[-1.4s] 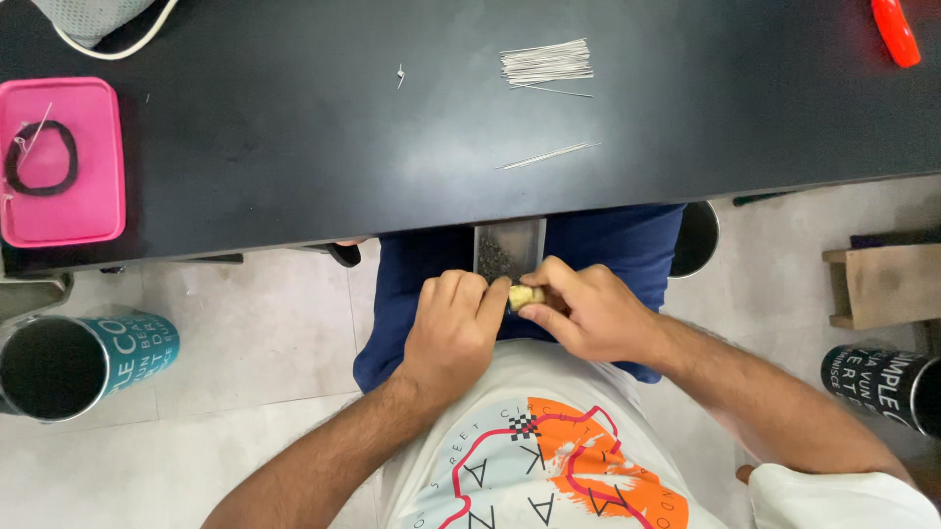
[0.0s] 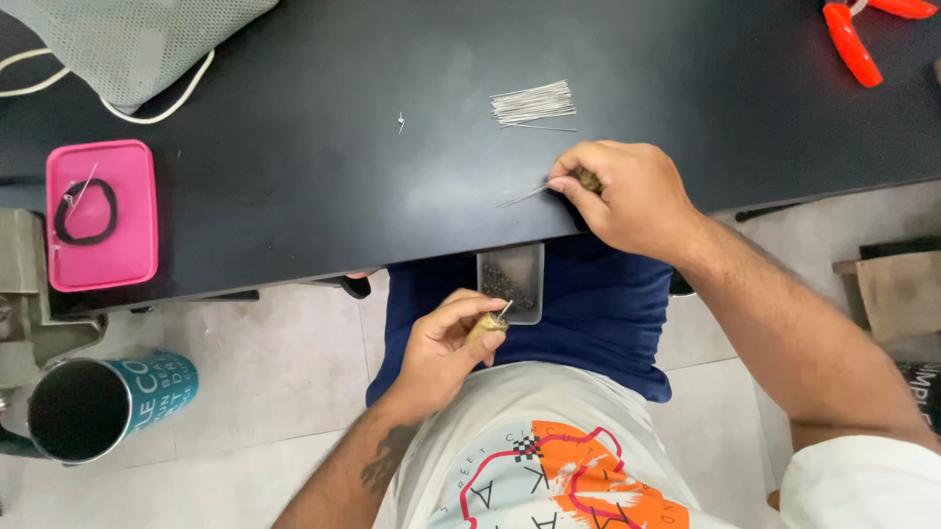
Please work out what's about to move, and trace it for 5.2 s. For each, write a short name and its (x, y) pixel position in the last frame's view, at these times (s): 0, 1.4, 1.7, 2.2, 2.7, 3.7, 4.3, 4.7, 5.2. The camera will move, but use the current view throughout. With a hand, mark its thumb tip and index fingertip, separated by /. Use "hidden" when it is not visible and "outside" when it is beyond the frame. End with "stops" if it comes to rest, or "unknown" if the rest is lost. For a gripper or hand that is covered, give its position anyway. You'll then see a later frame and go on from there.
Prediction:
yellow-handled coiling tool with metal pin: (488, 326) (487, 371) (489, 370) (470, 335) (490, 341) hidden hidden hidden hidden
short yellow winding handle: (587, 178) hidden hidden (561, 310) (549, 326) (532, 334) (535, 327) stops
thin silver wire: (528, 194) hidden hidden (501, 308) (518, 321) hidden hidden hidden hidden
left hand: (501, 335)/(503, 303) (503, 391)/(522, 356) (509, 388)/(524, 357) (492, 341)/(490, 316) (511, 349)/(513, 324) (493, 325)/(523, 296) (497, 322)/(522, 311) (500, 322)/(528, 294) (490, 317)/(527, 295)
right hand: (556, 180)/(560, 178) (534, 350)/(557, 345) (536, 353)/(559, 347) (556, 324)/(545, 303) (559, 337)/(565, 323) (540, 320)/(557, 343) (536, 298)/(561, 344) (536, 297)/(552, 339) (531, 300)/(549, 349)

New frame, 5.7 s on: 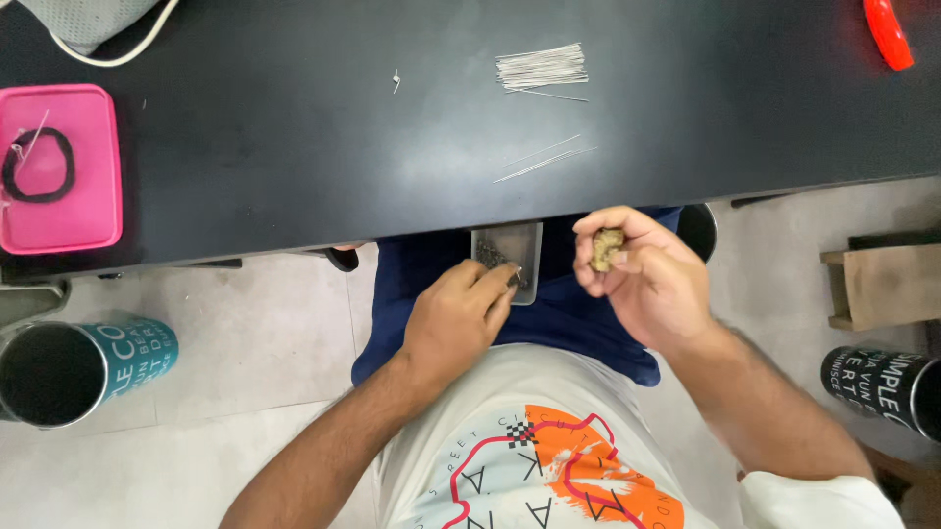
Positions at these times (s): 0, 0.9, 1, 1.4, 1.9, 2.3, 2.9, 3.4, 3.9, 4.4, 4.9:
yellow-handled coiling tool with metal pin: hidden (480, 313) (482, 317) (485, 323) (481, 359) (478, 346) (478, 326) (495, 336) hidden hidden hidden
short yellow winding handle: (606, 247) (596, 179) (595, 171) (590, 140) (585, 239) (580, 336) (552, 313) (542, 341) (534, 328) (528, 310) (526, 306)
thin silver wire: (535, 166) (543, 167) (527, 174) (535, 159) (543, 321) (520, 331) (511, 305) (510, 314) (510, 323) (509, 331) (509, 323)
left hand: (509, 290)/(510, 272) (495, 317)/(492, 279) (502, 321)/(499, 282) (498, 327)/(496, 290) (492, 377)/(509, 341) (491, 367)/(504, 337) (503, 331)/(497, 306) (517, 351)/(515, 318) (497, 319)/(512, 309) (493, 311)/(502, 301) (492, 307)/(505, 293)
right hand: (612, 261)/(581, 226) (562, 180)/(566, 153) (564, 170)/(571, 159) (566, 153)/(564, 147) (560, 335)/(533, 332) (540, 325)/(531, 321) (554, 332)/(564, 309) (540, 358)/(553, 335) (511, 370)/(523, 283) (516, 356)/(513, 289) (518, 341)/(524, 294)

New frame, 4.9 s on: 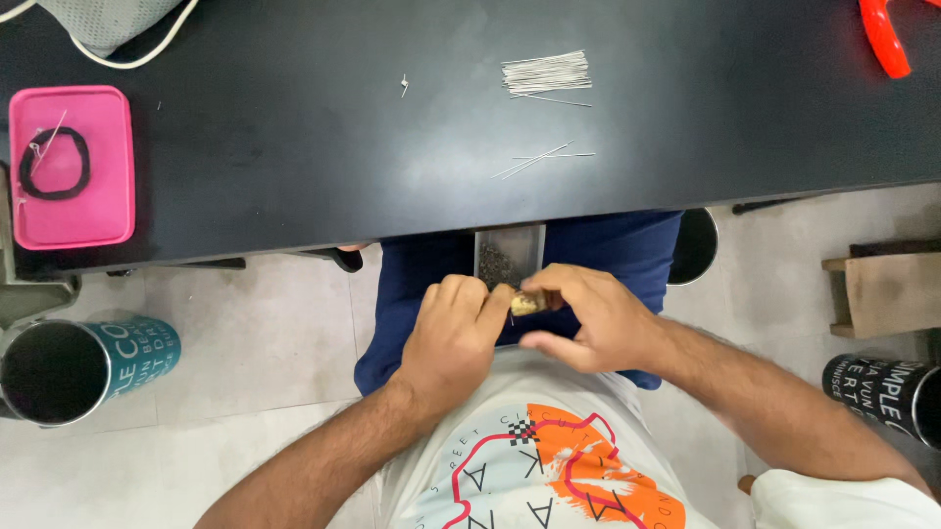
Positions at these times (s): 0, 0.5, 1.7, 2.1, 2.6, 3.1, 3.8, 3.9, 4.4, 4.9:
yellow-handled coiling tool with metal pin: hidden hidden (485, 294) (498, 323) (481, 350) (482, 345) (480, 316) (483, 318) (514, 329) hidden
short yellow winding handle: (529, 303) (533, 304) hidden (597, 133) hidden hidden (550, 306) (549, 307) (548, 328) (533, 308)
thin silver wire: (556, 156) (556, 156) (536, 155) (534, 153) (535, 325) (533, 324) (516, 303) (517, 304) (520, 306) hidden
left hand: (495, 303)/(508, 290) (494, 298)/(512, 287) (504, 294)/(491, 243) (513, 331)/(515, 289) (495, 367)/(510, 327) (500, 370)/(511, 337) (505, 326)/(502, 297) (508, 328)/(505, 299) (518, 337)/(509, 322) (493, 302)/(526, 269)
right hand: (521, 337)/(527, 291) (525, 320)/(530, 292) (569, 164)/(572, 148) (576, 151)/(573, 139) (580, 295)/(558, 294) (568, 307)/(555, 304) (554, 329)/(564, 307) (559, 319)/(565, 306) (550, 284)/(574, 358) (536, 312)/(550, 307)

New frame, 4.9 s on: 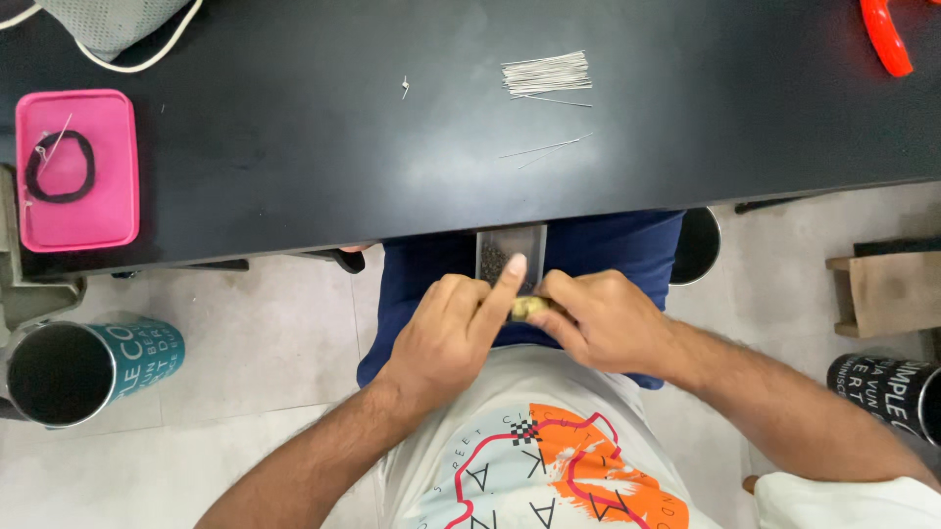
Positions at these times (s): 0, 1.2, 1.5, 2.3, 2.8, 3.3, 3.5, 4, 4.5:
yellow-handled coiling tool with metal pin: hidden hidden hidden (495, 282) (489, 318) (481, 348) (485, 350) (490, 348) (474, 316)
short yellow winding handle: (531, 307) (534, 301) (536, 311) (567, 202) (589, 125) hidden hidden hidden (557, 296)
thin silver wire: (540, 148) (540, 148) (540, 148) (540, 148) (533, 148) (530, 327) (529, 338) (538, 331) (507, 298)
left hand: (490, 301)/(522, 268) (499, 302)/(514, 288) (494, 297)/(534, 275) (512, 291)/(499, 234) (508, 322)/(509, 295) (495, 364)/(512, 328) (505, 369)/(519, 332) (510, 364)/(522, 340) (497, 322)/(494, 299)
right hand: (534, 311)/(548, 306) (522, 333)/(521, 275) (532, 282)/(550, 330) (580, 171)/(578, 133) (575, 143)/(568, 142) (568, 289)/(553, 297) (561, 305)/(548, 309) (551, 315)/(552, 319) (548, 312)/(552, 293)

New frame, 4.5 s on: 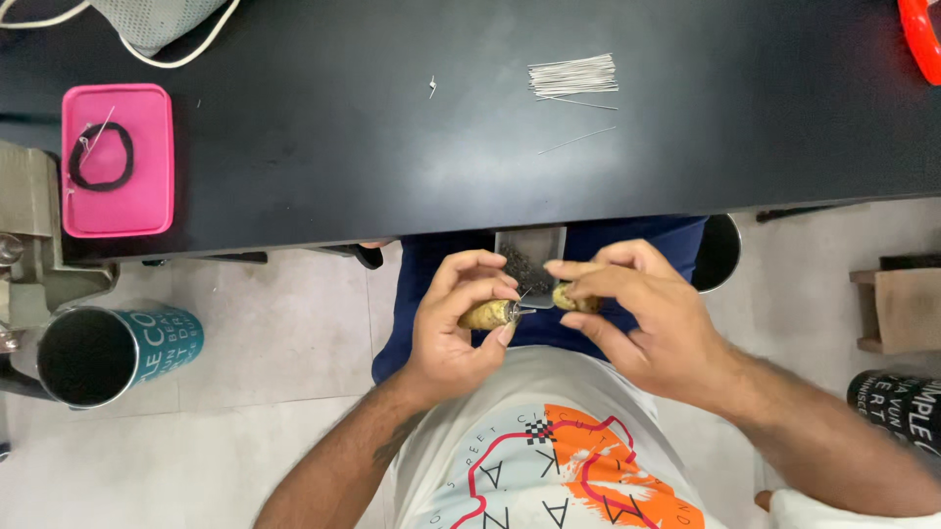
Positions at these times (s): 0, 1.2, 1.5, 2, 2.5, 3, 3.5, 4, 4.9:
yellow-handled coiling tool with metal pin: (490, 313) (518, 326) hidden hidden hidden hidden (518, 322) (512, 282) (510, 350)
short yellow winding handle: (573, 297) (567, 324) (546, 316) (548, 305) (546, 302) (552, 305) (570, 292) hidden hidden
thin silver wire: (576, 140) (576, 140) (576, 140) (576, 140) (576, 140) (576, 140) (576, 140) (576, 140) (579, 326)
left hand: (513, 321)/(510, 297) (530, 332)/(532, 329) (516, 306)/(532, 294) (513, 297)/(532, 287) (515, 298)/(526, 285) (513, 299)/(532, 291) (539, 321)/(527, 282) (525, 287)/(520, 245) (521, 363)/(537, 327)
right hand: (564, 312)/(569, 293) (561, 283)/(587, 352) (552, 324)/(555, 309) (551, 314)/(550, 297) (549, 313)/(555, 291) (547, 317)/(551, 290) (563, 298)/(562, 279) (594, 193)/(581, 157) (575, 336)/(567, 340)

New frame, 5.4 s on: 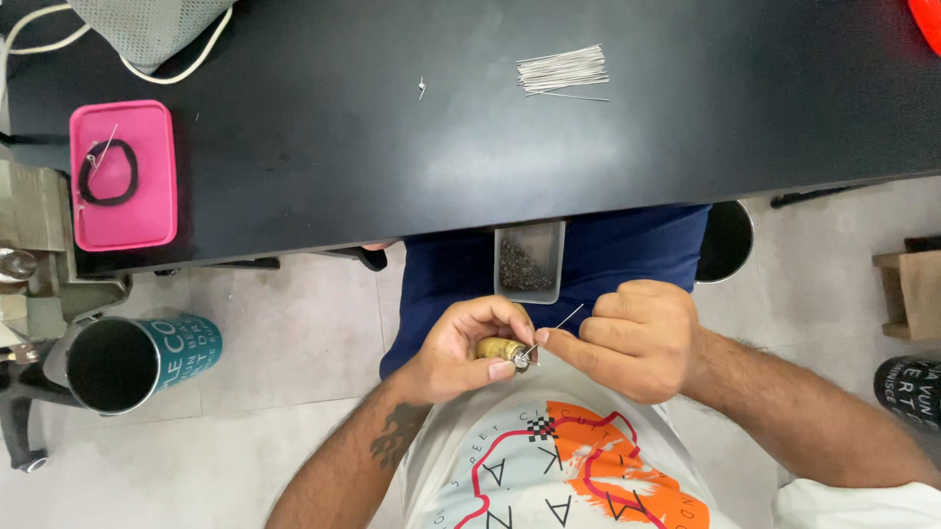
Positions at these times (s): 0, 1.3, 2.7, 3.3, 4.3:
yellow-handled coiling tool with metal pin: (501, 351) (512, 333) hidden hidden hidden
short yellow winding handle: hidden (553, 339) (551, 312) (550, 306) (635, 246)
left hand: (513, 367)/(527, 335) (536, 343)/(540, 316) (511, 307)/(538, 285) (514, 303)/(529, 290) (519, 276)/(513, 267)
right hand: (558, 331)/(558, 345) (568, 346)/(563, 346) (555, 284)/(581, 329) (540, 333)/(538, 285) (596, 258)/(587, 243)

